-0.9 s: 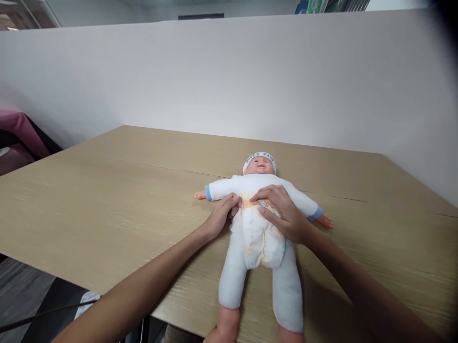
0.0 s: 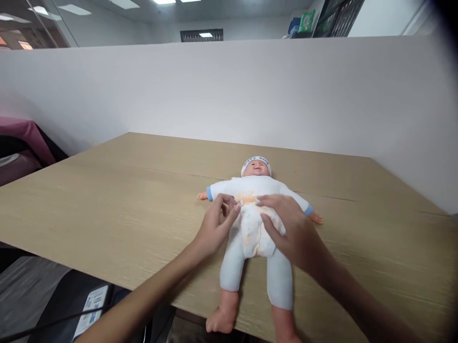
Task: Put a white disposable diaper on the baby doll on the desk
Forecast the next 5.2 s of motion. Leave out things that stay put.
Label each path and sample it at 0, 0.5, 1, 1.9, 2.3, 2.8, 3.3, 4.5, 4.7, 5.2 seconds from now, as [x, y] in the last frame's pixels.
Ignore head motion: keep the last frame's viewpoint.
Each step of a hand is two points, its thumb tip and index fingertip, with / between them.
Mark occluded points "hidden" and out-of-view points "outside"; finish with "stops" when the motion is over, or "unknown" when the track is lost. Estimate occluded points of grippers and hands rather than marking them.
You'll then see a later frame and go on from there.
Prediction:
left hand: [241, 212]/[237, 213] [249, 254]/[238, 241] [249, 244]/[243, 249] [246, 237]/[237, 230] [252, 230]/[251, 223] [253, 220]/[250, 230] [256, 225]/[253, 228] [243, 247]/[249, 228] [244, 244]/[247, 234] [246, 242]/[246, 238]
right hand: [264, 219]/[256, 210] [282, 266]/[277, 251] [261, 245]/[266, 246] [273, 241]/[277, 236] [268, 232]/[266, 226] [267, 225]/[278, 242] [262, 226]/[259, 224] [264, 247]/[266, 240] stops

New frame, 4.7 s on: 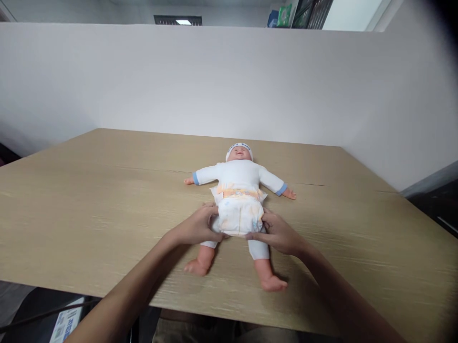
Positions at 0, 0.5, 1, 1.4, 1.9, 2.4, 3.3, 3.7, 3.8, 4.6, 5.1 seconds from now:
left hand: [226, 236]/[229, 225] [227, 233]/[228, 230] [227, 233]/[232, 222] [219, 222]/[219, 212] [223, 189]/[222, 186] [224, 181]/[219, 186] [223, 189]/[218, 194] [218, 188]/[215, 195] [217, 188]/[215, 195] [215, 188]/[217, 186] [204, 178]/[201, 174]

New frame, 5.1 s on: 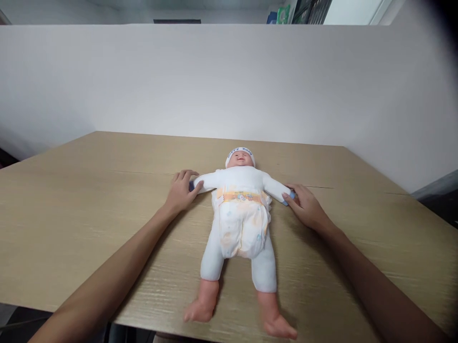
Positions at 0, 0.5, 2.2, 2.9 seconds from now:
baby doll in white outfit: [241, 201] [240, 202] outside outside
white disposable diaper: [242, 223] [242, 223] outside outside
left hand: [202, 182]/[200, 177] [212, 185]/[208, 195] unknown
right hand: [284, 194]/[282, 187] [272, 195]/[272, 202] outside outside

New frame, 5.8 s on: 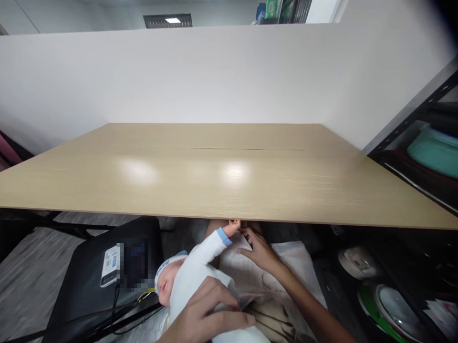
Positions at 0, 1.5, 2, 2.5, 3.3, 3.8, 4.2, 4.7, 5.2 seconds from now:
baby doll in white outfit: [204, 300] hidden [247, 177] [241, 164] [240, 162] [239, 157] [234, 149] [232, 146] [232, 145]

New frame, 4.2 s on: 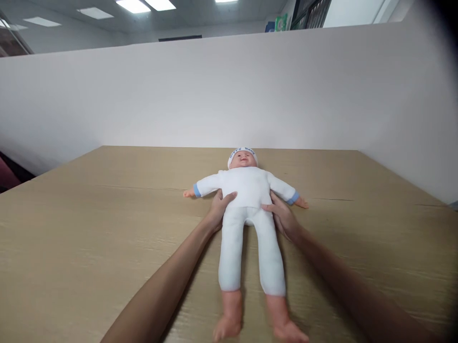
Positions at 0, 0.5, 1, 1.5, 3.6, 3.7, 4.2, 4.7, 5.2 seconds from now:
baby doll in white outfit: [247, 201] [244, 193] stops
left hand: [238, 192]/[235, 186] [235, 184]/[237, 181] [232, 183]/[236, 180] [240, 209]/[234, 190] unknown
right hand: [261, 205]/[259, 184] [258, 198]/[256, 180] [258, 196]/[258, 182] [255, 218]/[263, 190] outside unknown

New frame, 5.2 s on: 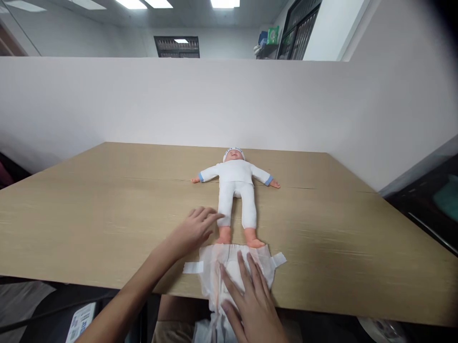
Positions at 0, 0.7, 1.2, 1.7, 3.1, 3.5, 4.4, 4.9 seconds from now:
baby doll in white outfit: [235, 181] [237, 181] [237, 176] [238, 170] [242, 167] [243, 171] [234, 178] [233, 181]
white disposable diaper: [230, 289] [234, 284] [235, 270] [234, 246] [232, 219] stops
left hand: [210, 228]/[223, 220] [241, 236]/[253, 238] [252, 208]/[264, 195] [247, 179]/[256, 165] [249, 169]/[252, 154] [247, 175]/[254, 159] [223, 226]/[231, 215] [209, 236]/[222, 219]
right hand: [227, 300]/[220, 267] [224, 309]/[221, 266] [224, 271]/[223, 238] [221, 228]/[219, 207] [237, 199]/[231, 195] [270, 197]/[266, 196] [265, 215]/[254, 206] [268, 219]/[255, 220]

